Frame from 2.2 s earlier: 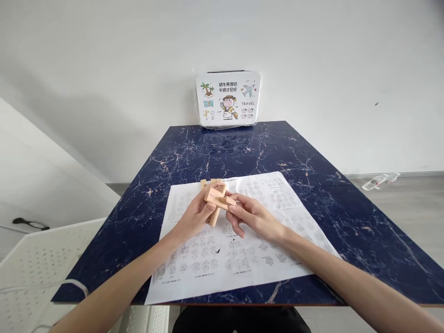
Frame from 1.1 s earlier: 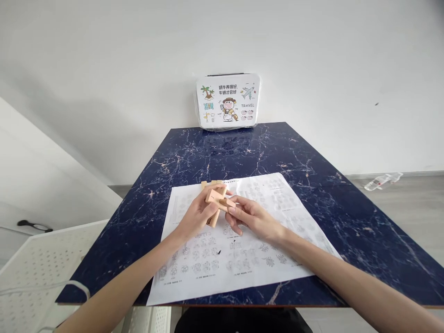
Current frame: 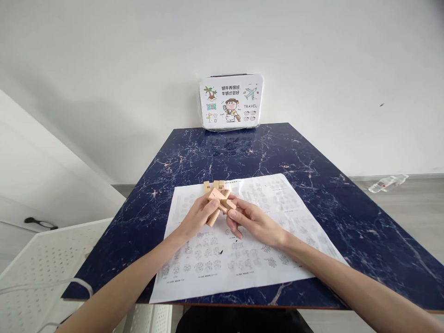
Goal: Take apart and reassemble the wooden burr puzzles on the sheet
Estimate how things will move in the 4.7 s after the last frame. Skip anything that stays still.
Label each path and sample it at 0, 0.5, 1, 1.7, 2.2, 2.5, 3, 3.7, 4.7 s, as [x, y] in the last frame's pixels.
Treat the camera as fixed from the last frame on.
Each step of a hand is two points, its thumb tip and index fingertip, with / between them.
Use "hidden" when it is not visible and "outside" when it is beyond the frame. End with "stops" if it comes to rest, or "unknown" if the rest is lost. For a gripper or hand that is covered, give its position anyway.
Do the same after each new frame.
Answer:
brown wooden cross burr puzzle: [220, 202] [218, 205] [219, 204] [224, 206] [220, 214] [219, 215] [219, 214] [219, 214] [243, 177]
left hand: [220, 197]/[234, 199] [220, 201]/[228, 196] [221, 202]/[234, 193] [206, 199]/[231, 195] [210, 196]/[225, 202] [209, 195]/[225, 201] [206, 194]/[225, 202] [211, 196]/[228, 197] [219, 196]/[215, 180]
right hand: [229, 212]/[230, 221] [230, 212]/[228, 220] [230, 213]/[233, 227] [237, 210]/[236, 221] [232, 219]/[231, 228] [232, 218]/[231, 228] [230, 217]/[231, 226] [227, 215]/[224, 222] [250, 184]/[251, 193]

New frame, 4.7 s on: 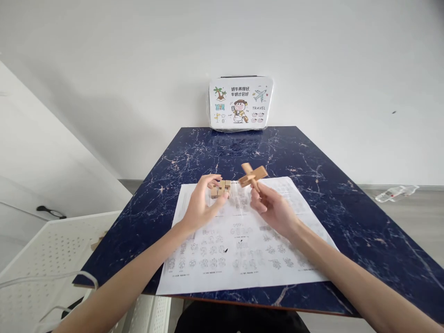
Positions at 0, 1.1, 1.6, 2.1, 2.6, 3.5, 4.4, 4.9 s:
brown wooden cross burr puzzle: [253, 177] [292, 179] stops
pale notched wooden puzzle piece: [214, 191] [221, 193] [216, 203] [210, 188] [229, 188] [221, 193] stops
pale notched wooden puzzle piece: [221, 189] [229, 190] [233, 196] [233, 196] [233, 196] [232, 194] [226, 188] [237, 195]
pale notched wooden puzzle piece: [228, 187] [228, 187] [234, 203] [242, 195] [245, 192] [245, 192] [240, 196] [241, 199]
left hand: [227, 194]/[224, 178] [234, 205]/[232, 181] [227, 222]/[226, 191] [215, 190]/[214, 191] [227, 191]/[233, 197] [226, 198]/[222, 192] [225, 188]/[228, 198] [236, 203]/[241, 212]
right hand: [258, 184]/[259, 193] [243, 193]/[245, 199] [235, 210]/[237, 194] [236, 206]/[242, 191] [238, 203]/[243, 182] [239, 202]/[245, 181] [235, 208]/[240, 186] [234, 208]/[240, 190]

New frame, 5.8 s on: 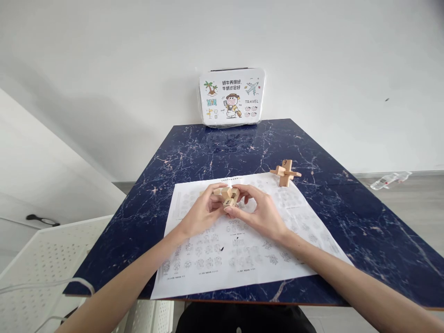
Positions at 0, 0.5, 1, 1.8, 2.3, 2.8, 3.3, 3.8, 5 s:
pale notched wooden puzzle piece: [209, 192] [209, 192] [209, 192] [209, 192] [224, 205] [236, 194] [235, 195] [232, 203] [240, 200]
pale notched wooden puzzle piece: [226, 194] [228, 200] [223, 194] [197, 175] [204, 179] [211, 183] [219, 187] stops
pale notched wooden puzzle piece: [232, 197] [231, 201] [224, 200] [200, 180] [207, 183] [214, 186] [221, 194] stops
left hand: [233, 207]/[234, 186] [235, 216]/[236, 183] [224, 196]/[235, 191] [199, 174]/[204, 171] unknown
right hand: [226, 208]/[231, 189] [225, 210]/[229, 195] [235, 198]/[231, 195] [236, 198]/[233, 189] [232, 207]/[227, 195] [236, 195]/[237, 195] [240, 186]/[239, 198] [234, 201]/[231, 202] [241, 188]/[233, 186]

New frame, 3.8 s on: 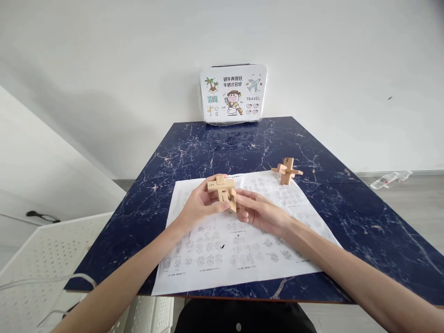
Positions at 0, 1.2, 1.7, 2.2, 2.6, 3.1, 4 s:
pale notched wooden puzzle piece: [233, 201] [242, 198] [239, 193] [236, 198] [232, 200] [231, 199] [243, 178]
pale notched wooden puzzle piece: [221, 185] [219, 183] [221, 185] [226, 193] [228, 199] [227, 197] [244, 178]
pale notched wooden puzzle piece: [223, 191] [222, 190] [223, 191] [230, 202] [233, 208] [230, 205] [244, 178]
left hand: [230, 205]/[227, 178] [231, 203]/[224, 176] [233, 205]/[226, 178] [239, 218]/[234, 184] [241, 226]/[242, 193] [238, 221]/[235, 186] [231, 199]/[224, 180]
right hand: [235, 199]/[232, 199] [242, 185]/[234, 184] [239, 192]/[237, 198] [238, 193]/[243, 214] [233, 201]/[241, 221] [237, 196]/[235, 207] [247, 179]/[245, 191]

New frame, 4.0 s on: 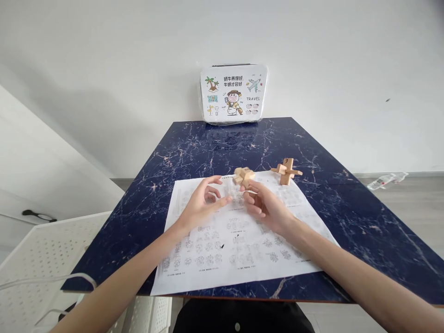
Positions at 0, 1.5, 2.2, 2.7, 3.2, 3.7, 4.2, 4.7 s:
brown wooden cross burr puzzle: [286, 171] [286, 171] [286, 171] [289, 168] [287, 165] [287, 164] [290, 165] [267, 164]
pale notched wooden puzzle piece: [243, 178] [264, 174] stops
pale notched wooden puzzle piece: [243, 178] [265, 173] stops
pale notched wooden puzzle piece: [243, 178] [265, 173] stops
left hand: [231, 199]/[224, 180] [231, 215]/[230, 217] [223, 215]/[224, 217] [224, 213]/[224, 216] [223, 213]/[224, 215] [222, 212]/[224, 215] [222, 211]/[223, 214] [224, 204]/[223, 202]
right hand: [247, 179]/[245, 191] [236, 191]/[243, 202] [275, 159]/[278, 174] [278, 160]/[284, 161] [278, 161]/[282, 165] [294, 159]/[292, 164] [293, 160]/[302, 173] [279, 167]/[282, 191]

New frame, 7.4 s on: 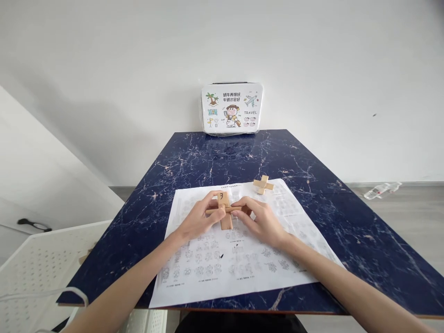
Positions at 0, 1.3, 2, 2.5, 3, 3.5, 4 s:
brown wooden cross burr puzzle: [225, 211] [226, 209] [224, 210] [224, 208] [222, 212] [223, 209] [213, 196]
flat brown wooden puzzle piece: hidden hidden hidden hidden [221, 216] [234, 209] [236, 210]
left hand: [226, 208]/[229, 196] [233, 230]/[227, 193] [231, 230]/[228, 192] [223, 209]/[228, 191] [222, 199]/[219, 208] [224, 199]/[220, 205] [208, 184]/[211, 193]
right hand: [234, 211]/[232, 211] [237, 207]/[235, 209] [236, 213]/[231, 212] [236, 213]/[229, 212] [231, 226]/[228, 197] [228, 224]/[232, 191] [231, 221]/[232, 197]

